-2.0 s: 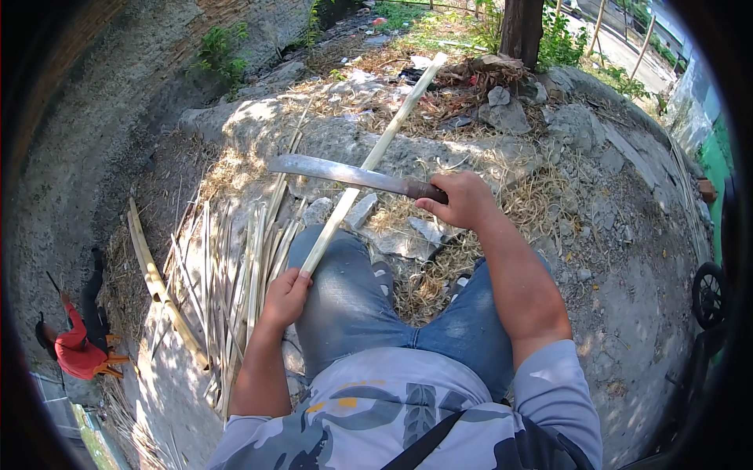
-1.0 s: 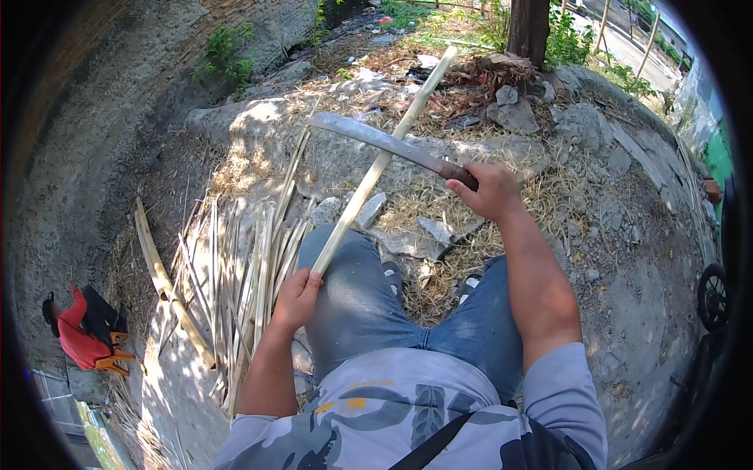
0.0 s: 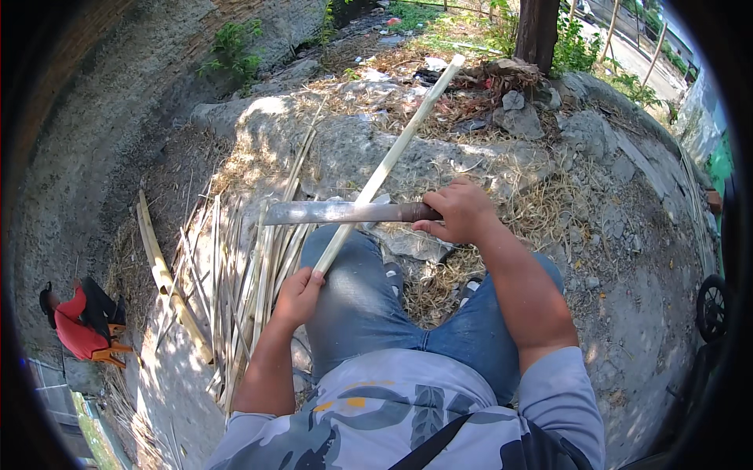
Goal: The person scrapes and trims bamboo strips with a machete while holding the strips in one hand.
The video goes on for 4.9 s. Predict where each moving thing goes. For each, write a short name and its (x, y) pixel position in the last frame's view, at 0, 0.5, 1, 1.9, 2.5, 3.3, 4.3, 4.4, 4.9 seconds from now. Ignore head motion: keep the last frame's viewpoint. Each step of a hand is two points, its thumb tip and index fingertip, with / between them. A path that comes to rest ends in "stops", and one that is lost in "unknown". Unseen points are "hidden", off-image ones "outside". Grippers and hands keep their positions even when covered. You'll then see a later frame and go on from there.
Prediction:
machete with brown handle: (359, 213) (411, 142) (403, 140) (426, 118) (403, 155) (364, 209) (385, 191) (378, 205) (408, 166)
long pale bamboo strip: (386, 166) (392, 167) (391, 163) (391, 160) (365, 206) (368, 194) (370, 200) (370, 199) (379, 206)
left hand: (318, 272)/(319, 287) (321, 274)/(321, 287) (320, 274)/(320, 287) (320, 275)/(322, 284) (286, 315)/(283, 323) (290, 312)/(289, 325) (295, 300)/(294, 309) (299, 299)/(293, 312) (304, 299)/(288, 313)
right hand: (416, 229)/(437, 210) (458, 184)/(477, 181) (452, 184)/(472, 179) (466, 174)/(487, 173) (445, 193)/(470, 187) (418, 230)/(440, 212) (434, 217)/(457, 202) (428, 226)/(451, 209) (445, 198)/(470, 193)

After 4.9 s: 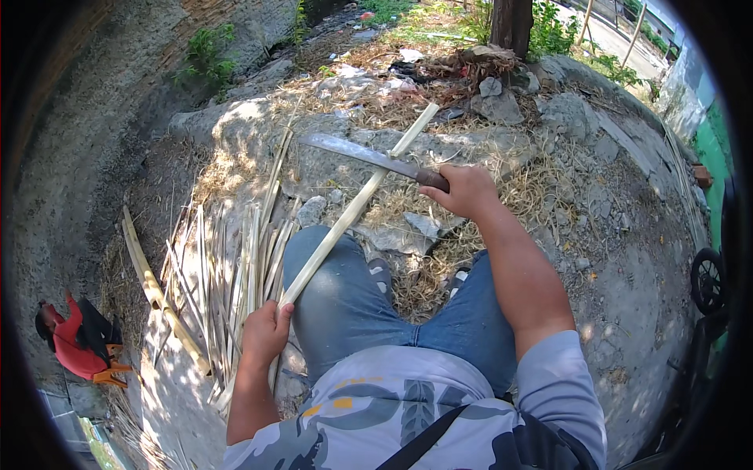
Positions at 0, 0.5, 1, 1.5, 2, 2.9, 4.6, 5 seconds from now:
machete with brown handle: (384, 161) (384, 153) (366, 177) (384, 159) (363, 186) (372, 177) (362, 182) (361, 182)
long pale bamboo strip: (358, 204) (354, 198) (351, 191) (356, 198) (359, 199) (357, 202) (352, 190) (351, 187)
left hand: (291, 305)/(277, 319) (296, 303)/(281, 313) (301, 302)/(285, 312) (299, 297)/(284, 305) (300, 295)/(284, 303) (300, 296)/(283, 305) (300, 291)/(287, 301) (301, 290)/(287, 299)
right hand: (424, 191)/(449, 184) (423, 199)/(444, 184) (415, 199)/(437, 189) (426, 195)/(446, 186) (421, 210)/(427, 198) (430, 203)/(431, 191) (430, 210)/(426, 200) (429, 209)/(428, 199)

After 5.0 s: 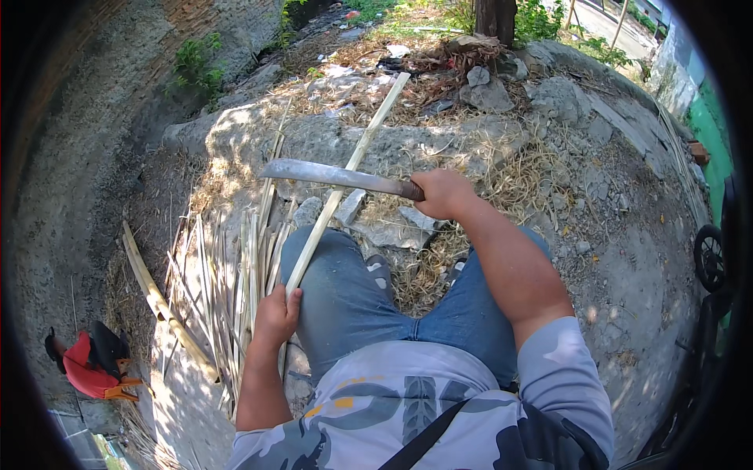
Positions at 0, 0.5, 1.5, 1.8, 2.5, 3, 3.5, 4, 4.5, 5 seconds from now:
machete with brown handle: (352, 179) (360, 165) (348, 173) (344, 203) (341, 216) (355, 173) (343, 206) (343, 207) (376, 151) (352, 192)
right hand: (421, 200)/(420, 190) (428, 195)/(427, 185) (422, 197)/(421, 186) (417, 205)/(413, 195) (412, 214)/(407, 204) (424, 199)/(423, 189) (417, 208)/(412, 199) (418, 209)/(413, 200) (439, 184)/(436, 175) (423, 196)/(420, 186)

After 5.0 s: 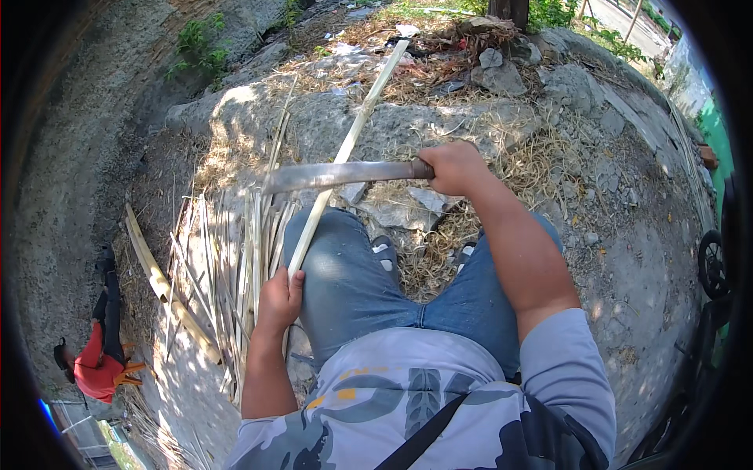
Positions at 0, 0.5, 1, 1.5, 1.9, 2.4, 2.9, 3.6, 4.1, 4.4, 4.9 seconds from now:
machete with brown handle: (359, 172) (357, 166) (394, 120) (353, 173) (373, 122) (370, 146) (364, 156) (359, 155) (357, 155) stops
long pale bamboo strip: (341, 159) (344, 158) (349, 162) (340, 153) (339, 152) (340, 156) (340, 155) (337, 155) (337, 153) (334, 152) (329, 146)
right hand: (433, 178)/(430, 167) (431, 181)/(432, 171) (454, 164)/(451, 155) (429, 179)/(428, 170) (438, 168)/(438, 157) (442, 174)/(439, 164) (437, 180)/(435, 170) (429, 183)/(431, 173) (428, 185)/(426, 175) (422, 185)/(424, 174) (429, 179)/(426, 168)

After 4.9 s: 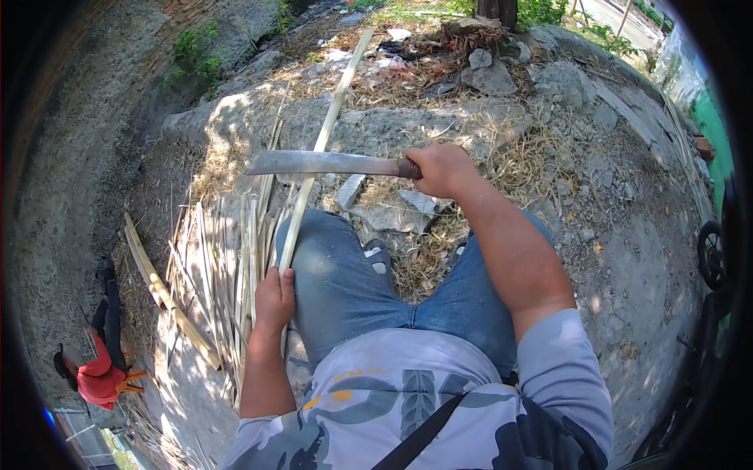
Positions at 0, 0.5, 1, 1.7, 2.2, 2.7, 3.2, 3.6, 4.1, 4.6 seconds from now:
machete with brown handle: (346, 163) (361, 155) (345, 178) (348, 207) (348, 168) (364, 124) (347, 172) (342, 184) stops
long pale bamboo strip: (320, 150) (347, 169) (350, 164) (367, 179) (364, 174) (349, 178) (354, 175) (356, 175) (355, 178) (353, 184)
left hand: (291, 269)/(284, 283) (297, 277)/(284, 292) (300, 289)/(288, 301) (309, 297)/(296, 308) (309, 298)/(299, 309) (299, 304)/(293, 315) (308, 299)/(301, 310) (309, 300)/(303, 309) (311, 300)/(305, 307) (315, 301)/(306, 304)
right hand: (418, 179)/(415, 169) (432, 177)/(431, 167) (421, 177)/(422, 169) (420, 188)/(419, 180) (427, 175)/(427, 167) (437, 159)/(439, 150) (424, 178)/(422, 167) (420, 183)/(417, 175) unknown

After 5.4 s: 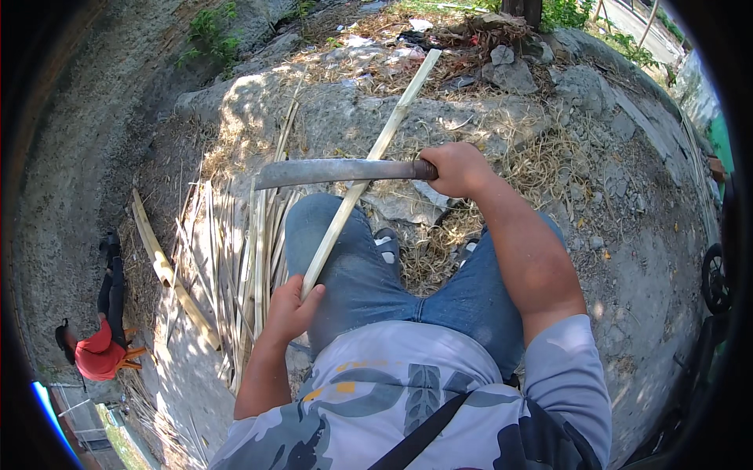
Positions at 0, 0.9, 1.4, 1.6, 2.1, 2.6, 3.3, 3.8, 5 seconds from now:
machete with brown handle: (356, 170) (363, 142) (378, 121) (359, 149) (415, 89) (363, 169) (350, 188) (388, 112) (316, 120)
long pale bamboo strip: (366, 174) (347, 176) (343, 177) (352, 172) (347, 182) (356, 181) (349, 173) (324, 203) (291, 191)
left hand: (321, 287)/(310, 292) (283, 298)/(275, 313) (279, 301)/(273, 317) (288, 296)/(282, 310) (284, 303)/(276, 316) (287, 303)/(277, 315) (283, 302)/(274, 316) (271, 327)/(264, 337) (256, 328)/(245, 328)
right hand: (435, 179)/(432, 170) (441, 162)/(442, 152) (452, 154)/(451, 143) (440, 166)/(441, 158) (468, 144)/(470, 132) (445, 165)/(443, 154) (432, 174)/(428, 161) (461, 150)/(460, 140) (441, 142)/(441, 122)

